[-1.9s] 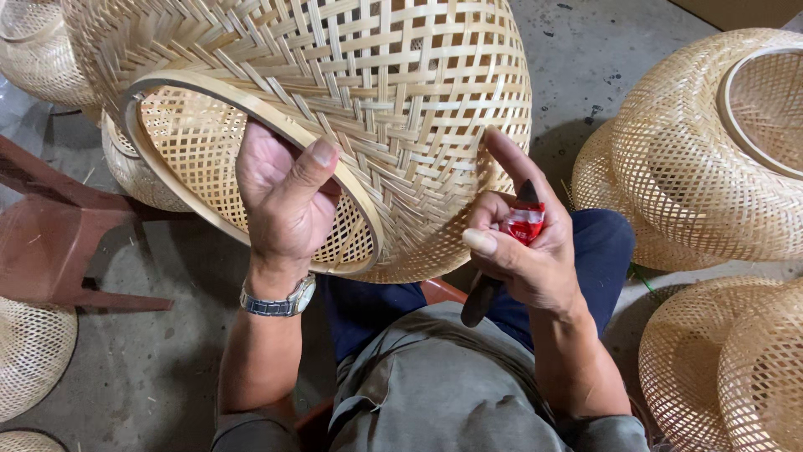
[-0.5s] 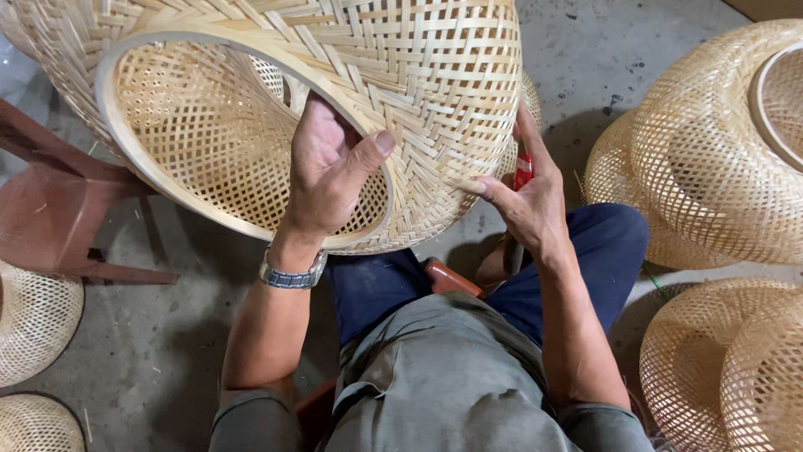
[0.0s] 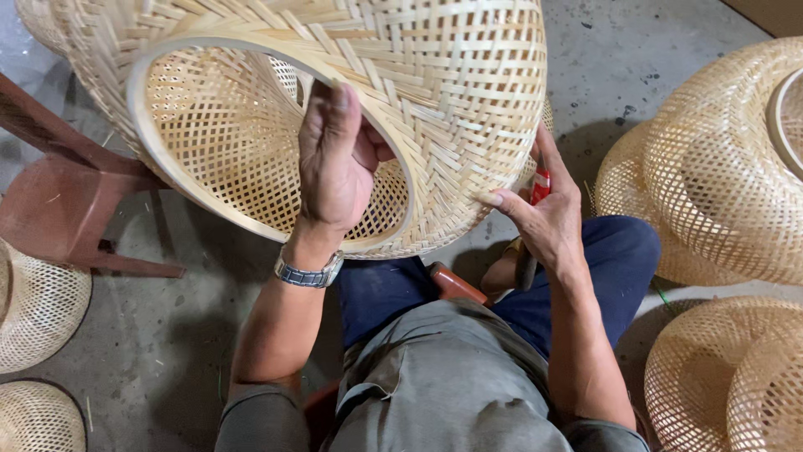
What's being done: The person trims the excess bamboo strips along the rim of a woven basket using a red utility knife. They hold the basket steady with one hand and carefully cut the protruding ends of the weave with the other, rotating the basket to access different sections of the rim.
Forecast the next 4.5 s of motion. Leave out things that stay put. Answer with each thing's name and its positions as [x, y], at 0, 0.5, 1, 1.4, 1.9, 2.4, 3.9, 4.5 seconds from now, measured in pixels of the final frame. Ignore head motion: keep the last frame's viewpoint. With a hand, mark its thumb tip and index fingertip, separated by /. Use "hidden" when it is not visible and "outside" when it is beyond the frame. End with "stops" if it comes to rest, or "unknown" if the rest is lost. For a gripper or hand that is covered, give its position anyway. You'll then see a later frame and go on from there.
large woven bamboo basket: [307, 100] [360, 94] [316, 80] [277, 71] [340, 74] [361, 72] [456, 88] [424, 93]
red utility knife: [536, 207] [545, 227] [504, 235] [499, 250] [501, 266] [560, 249] [690, 249] [684, 250]
left hand: [337, 106]/[365, 99] [311, 1]/outside [380, 37]/[377, 4] [407, 87]/[407, 64] [506, 115]/[505, 93] [532, 150]/[531, 127] [544, 140]/[545, 106] [552, 161]/[547, 139]
right hand: [483, 196]/[537, 119] [499, 201]/[540, 141] [464, 206]/[486, 160] [472, 222]/[474, 204] [498, 227]/[489, 227] [564, 198]/[558, 201] [614, 221]/[688, 146] [588, 229]/[653, 146]

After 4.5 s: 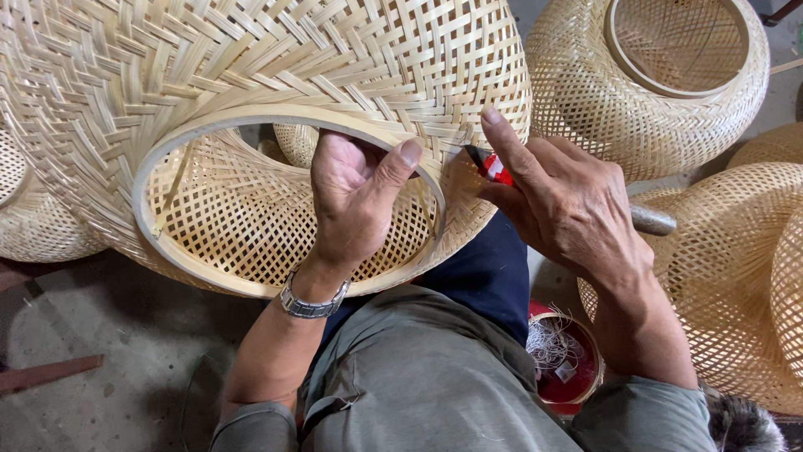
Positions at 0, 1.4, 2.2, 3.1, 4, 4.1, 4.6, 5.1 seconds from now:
large woven bamboo basket: [270, 113] [228, 81] [155, 91] [149, 95] [135, 89] [133, 90] [132, 94] [130, 97]
red utility knife: [552, 191] [543, 192] [441, 158] [447, 172] [440, 167] [438, 163] [435, 163] [446, 177]
left hand: [416, 146]/[406, 126] [329, 121]/[323, 93] [307, 157]/[298, 146] [321, 162]/[319, 148] [298, 165]/[291, 152] [301, 164]/[294, 151] [302, 165]/[288, 140] [306, 166]/[295, 140]
right hand: [477, 196]/[497, 109] [523, 135]/[532, 107] [399, 150]/[427, 64] [423, 121]/[427, 128] [402, 150]/[418, 85] [394, 154]/[414, 74] [392, 160]/[406, 75] [383, 163]/[369, 105]

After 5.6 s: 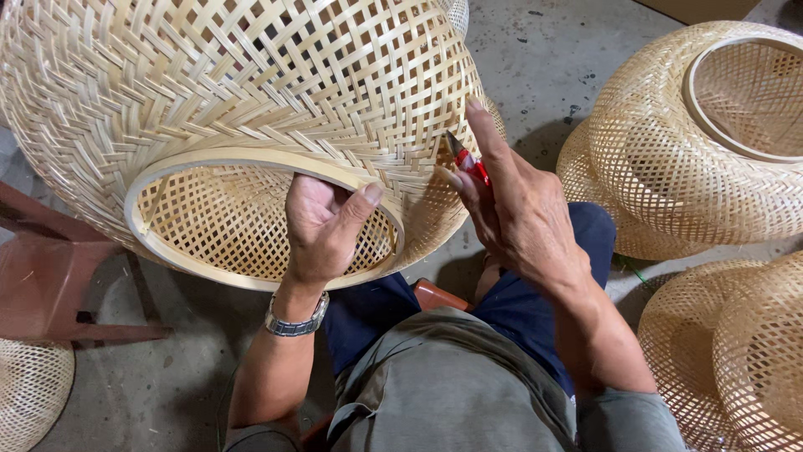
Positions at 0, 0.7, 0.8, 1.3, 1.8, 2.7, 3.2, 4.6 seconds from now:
large woven bamboo basket: [245, 116] [247, 115] [247, 114] [244, 116] [240, 118] [244, 116] [243, 117] [254, 134]
red utility knife: [492, 191] [494, 196] [494, 195] [514, 192] [543, 196] [552, 199] [504, 201] [456, 221]
left hand: [374, 190]/[370, 179] [380, 190]/[377, 166] [380, 188]/[373, 161] [380, 191]/[374, 164] [382, 195]/[378, 174] [385, 195]/[380, 183] [380, 193]/[374, 174] [301, 132]/[287, 87]
right hand: [449, 180]/[478, 104] [457, 170]/[455, 118] [457, 163]/[462, 114] [456, 181]/[474, 99] [469, 182]/[497, 84] [477, 181]/[496, 84] [451, 165]/[455, 113] [421, 212]/[444, 151]

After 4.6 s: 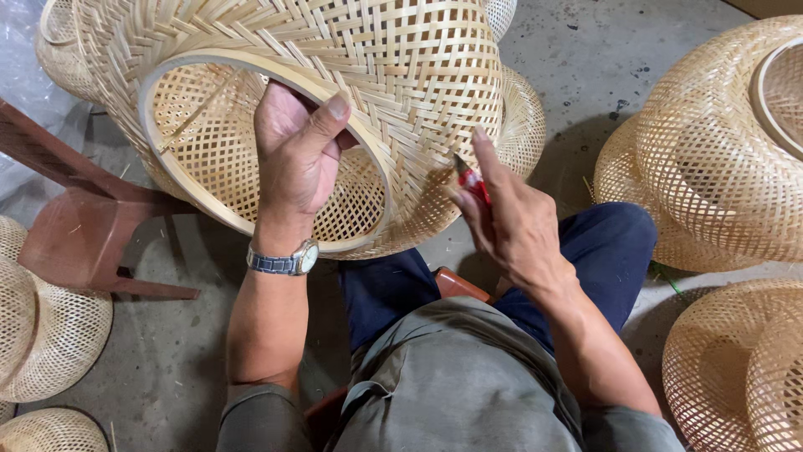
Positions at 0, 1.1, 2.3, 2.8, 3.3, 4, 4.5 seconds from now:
large woven bamboo basket: [295, 100] [283, 100] [273, 105] [273, 103] [274, 104] [362, 103] [310, 111]
red utility knife: [489, 207] [505, 198] [523, 193] [521, 181] [493, 190] [619, 150] [557, 230]
left hand: [341, 101]/[331, 56] [347, 107]/[334, 56] [336, 105]/[319, 51] [324, 108]/[307, 53] [330, 114]/[316, 65] [231, 97]/[310, 76] [317, 18]/outside
right hand: [454, 196]/[485, 132] [450, 180]/[441, 133] [503, 167]/[514, 147] [483, 155]/[499, 114] [453, 171]/[458, 136] [573, 152]/[581, 58] [544, 168]/[547, 140]

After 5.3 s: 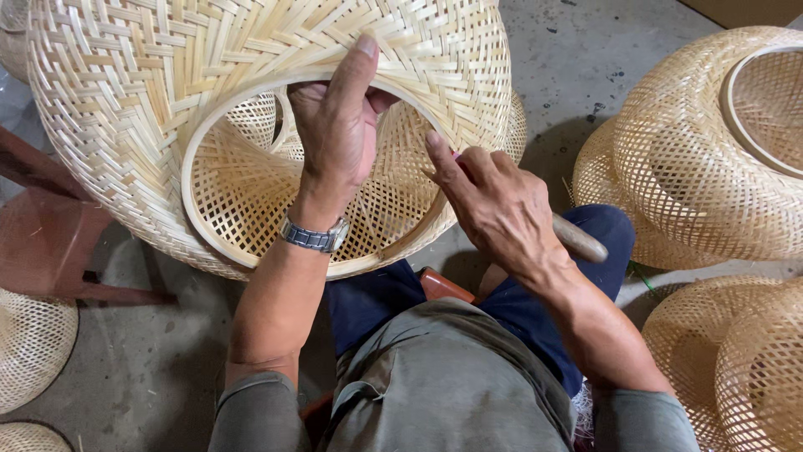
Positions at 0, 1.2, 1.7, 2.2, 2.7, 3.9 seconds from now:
large woven bamboo basket: [274, 107] [326, 98] [327, 103] [294, 83] [311, 87] [279, 109]
red utility knife: [521, 203] [531, 212] [509, 261] [507, 233] [505, 219] [476, 254]
left hand: [362, 58]/[368, 39] [186, 117]/[250, 77] outside [315, 49]/[346, 33] [379, 96]/[387, 113] [446, 145]/[461, 145]
right hand: [440, 185]/[432, 134] [494, 213]/[526, 124] [494, 218]/[489, 209] [495, 187]/[488, 186] [493, 181]/[491, 155] [485, 202]/[467, 206]

